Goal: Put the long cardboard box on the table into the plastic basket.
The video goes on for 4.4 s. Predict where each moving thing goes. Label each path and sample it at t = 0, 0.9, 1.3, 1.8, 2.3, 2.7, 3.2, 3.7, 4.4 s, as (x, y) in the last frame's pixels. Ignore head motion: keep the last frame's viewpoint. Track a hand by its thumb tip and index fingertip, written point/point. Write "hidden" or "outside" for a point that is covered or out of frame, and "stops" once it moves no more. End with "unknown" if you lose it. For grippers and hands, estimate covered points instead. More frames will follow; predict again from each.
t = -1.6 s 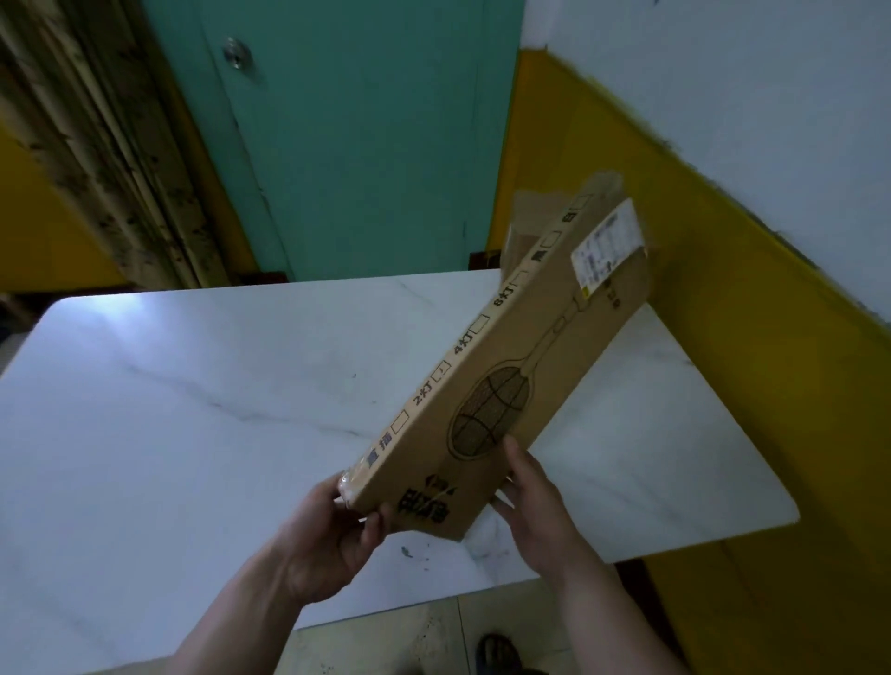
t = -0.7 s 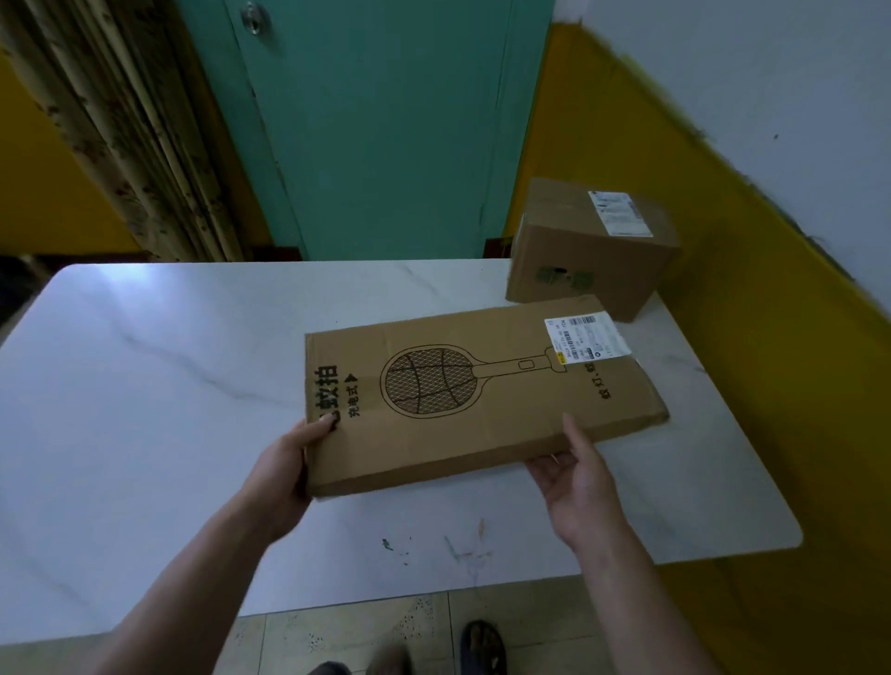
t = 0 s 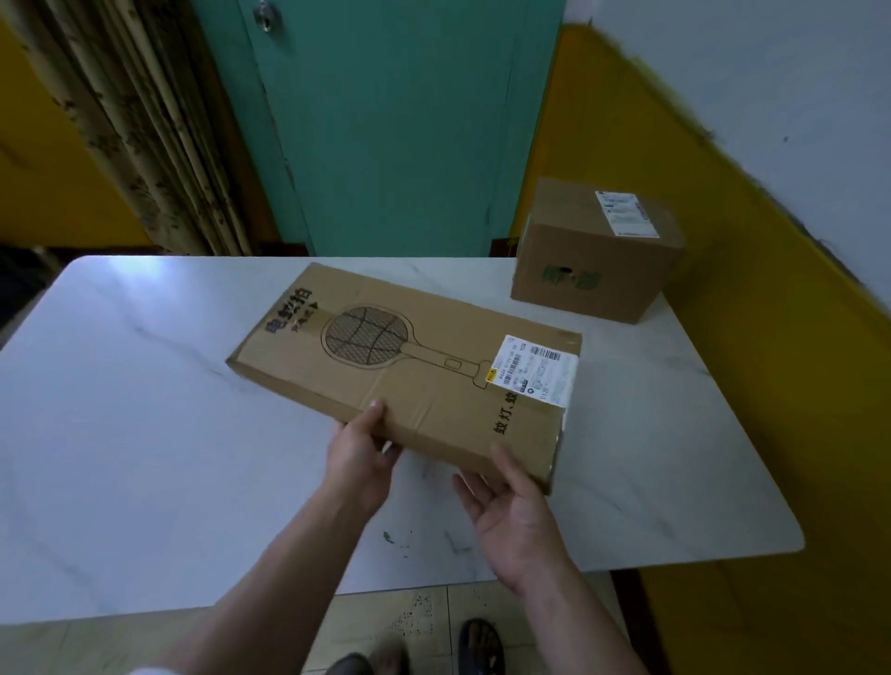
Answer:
long flat cardboard box with mosquito swatter print: (415, 365) (420, 332) (417, 283) (416, 263) (422, 227) (428, 220) (432, 218) (430, 289) (425, 298)
left hand: (384, 406)/(381, 403) (397, 428)/(384, 394) (364, 389)/(357, 336) (417, 389)/(413, 380) (427, 372)/(431, 366) (430, 376)/(423, 363) (435, 386)/(427, 363) (414, 370)/(423, 351) (412, 368)/(412, 348)
right hand: (481, 451)/(480, 435) (459, 429)/(460, 407) (480, 394)/(496, 369) (463, 387)/(477, 360) (465, 380)/(488, 345) (474, 381)/(491, 343) (487, 387)/(496, 344) (489, 363)/(531, 306) (460, 404)/(480, 332)

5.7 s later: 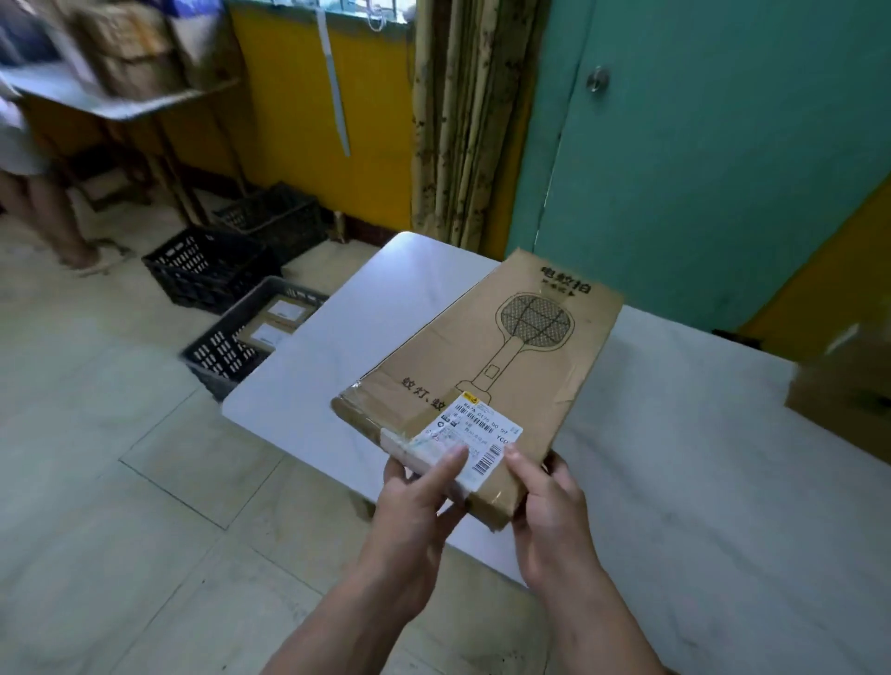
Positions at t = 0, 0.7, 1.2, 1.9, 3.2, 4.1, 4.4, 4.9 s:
long flat cardboard box with mosquito swatter print: (490, 373) (262, 307) (205, 261) (219, 248) (289, 318) (287, 335) (285, 336) (281, 328)
left hand: (466, 451)/(447, 428) (177, 376)/(189, 362) (131, 304)/(139, 302) (159, 285)/(169, 292) (267, 340)/(288, 321) (266, 344)/(289, 324) (266, 344)/(289, 324) (273, 323)/(283, 313)
right hand: (500, 452)/(503, 436) (262, 345)/(272, 336) (205, 287)/(214, 286) (202, 257)/(214, 258) (244, 348)/(264, 326) (266, 358)/(286, 337) (263, 355)/(286, 339) (269, 324)/(282, 327)

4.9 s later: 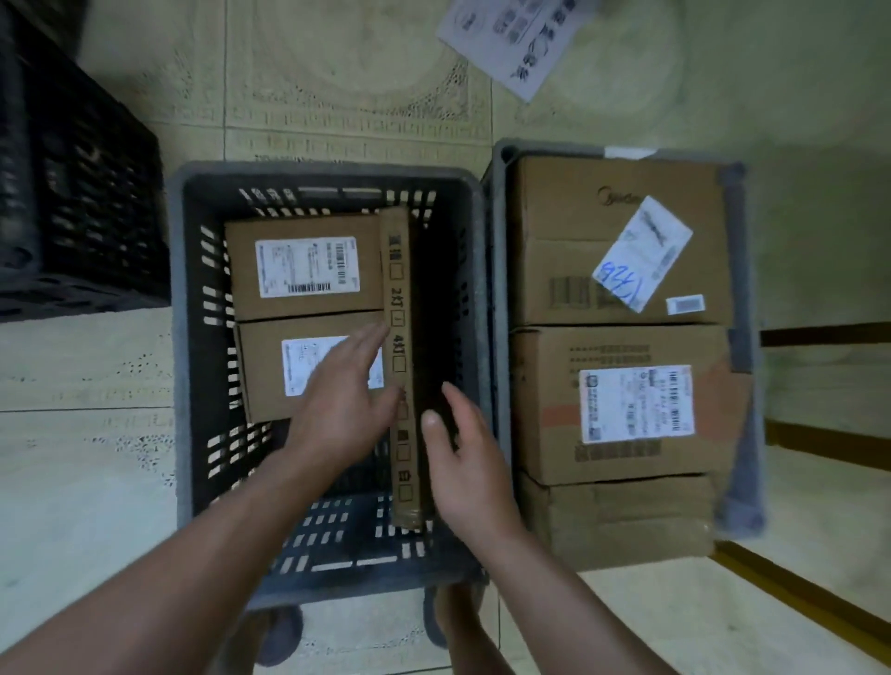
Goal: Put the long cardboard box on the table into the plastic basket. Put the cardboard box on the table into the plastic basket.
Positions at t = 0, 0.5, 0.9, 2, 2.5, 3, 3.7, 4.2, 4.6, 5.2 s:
left hand: (401, 372)/(385, 313) (655, 604)/(646, 521) unknown
right hand: (428, 408)/(442, 373) (837, 557)/(760, 430) unknown

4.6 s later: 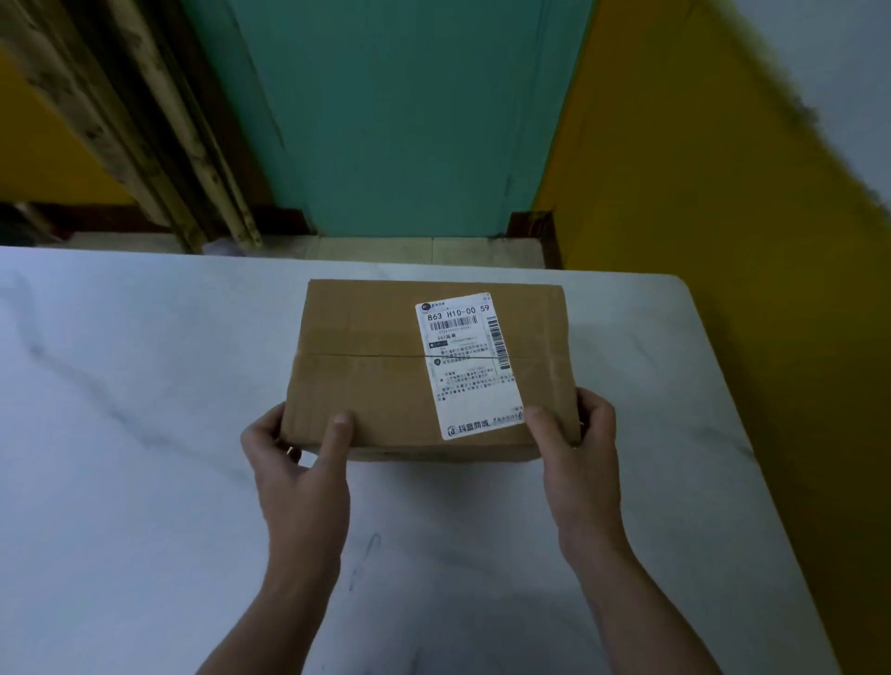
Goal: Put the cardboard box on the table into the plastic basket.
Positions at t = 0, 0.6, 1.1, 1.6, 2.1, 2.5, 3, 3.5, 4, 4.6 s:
taped brown cardboard box with green logo and shipping label: (433, 366) (402, 398) (398, 396) (398, 395) (399, 395) (395, 396) (395, 395) (395, 396) (399, 398) (404, 414)
left hand: (341, 410)/(291, 401) (380, 372)/(355, 303) (397, 370)/(363, 293) (408, 389)/(366, 295) (408, 411)/(362, 296) (405, 419)/(351, 321) (411, 441)/(350, 318) (417, 484)/(352, 338) (404, 510)/(347, 356) (274, 480)/(219, 395)
right hand: (526, 404)/(556, 391) (473, 432)/(518, 385) (474, 432)/(518, 385) (476, 435)/(517, 386) (476, 436)/(518, 387) (475, 431)/(519, 388) (476, 434)/(517, 388) (476, 436)/(516, 394) (474, 443)/(515, 400) (460, 502)/(497, 456)

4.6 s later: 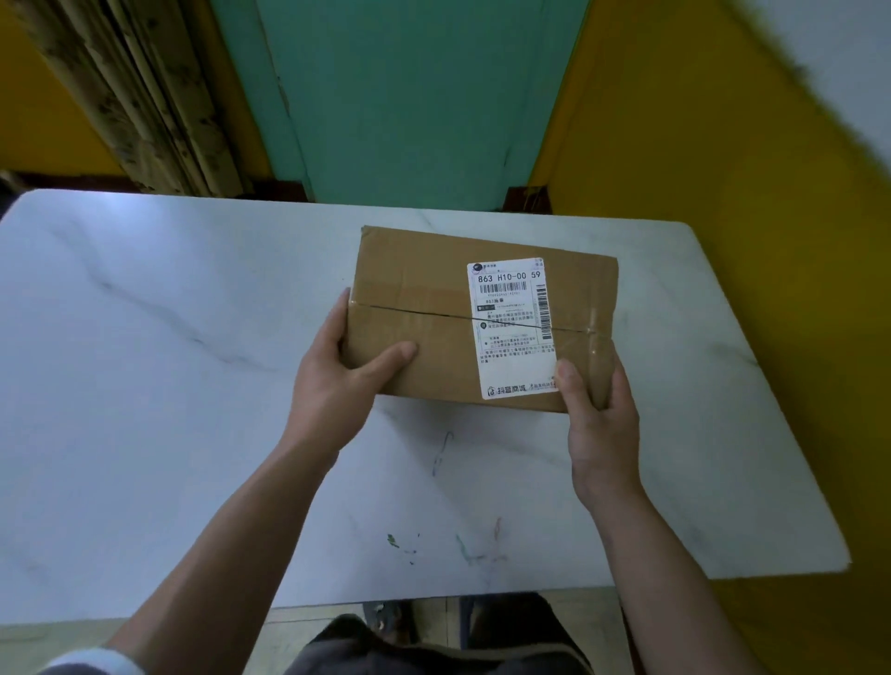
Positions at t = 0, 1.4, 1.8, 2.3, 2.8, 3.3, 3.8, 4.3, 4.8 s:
taped brown cardboard box with green logo and shipping label: (480, 319) outside outside outside outside outside outside outside outside
left hand: (410, 342)/(350, 279) outside outside outside outside outside outside outside outside
right hand: (559, 363)/(582, 331) outside outside outside outside outside outside outside outside

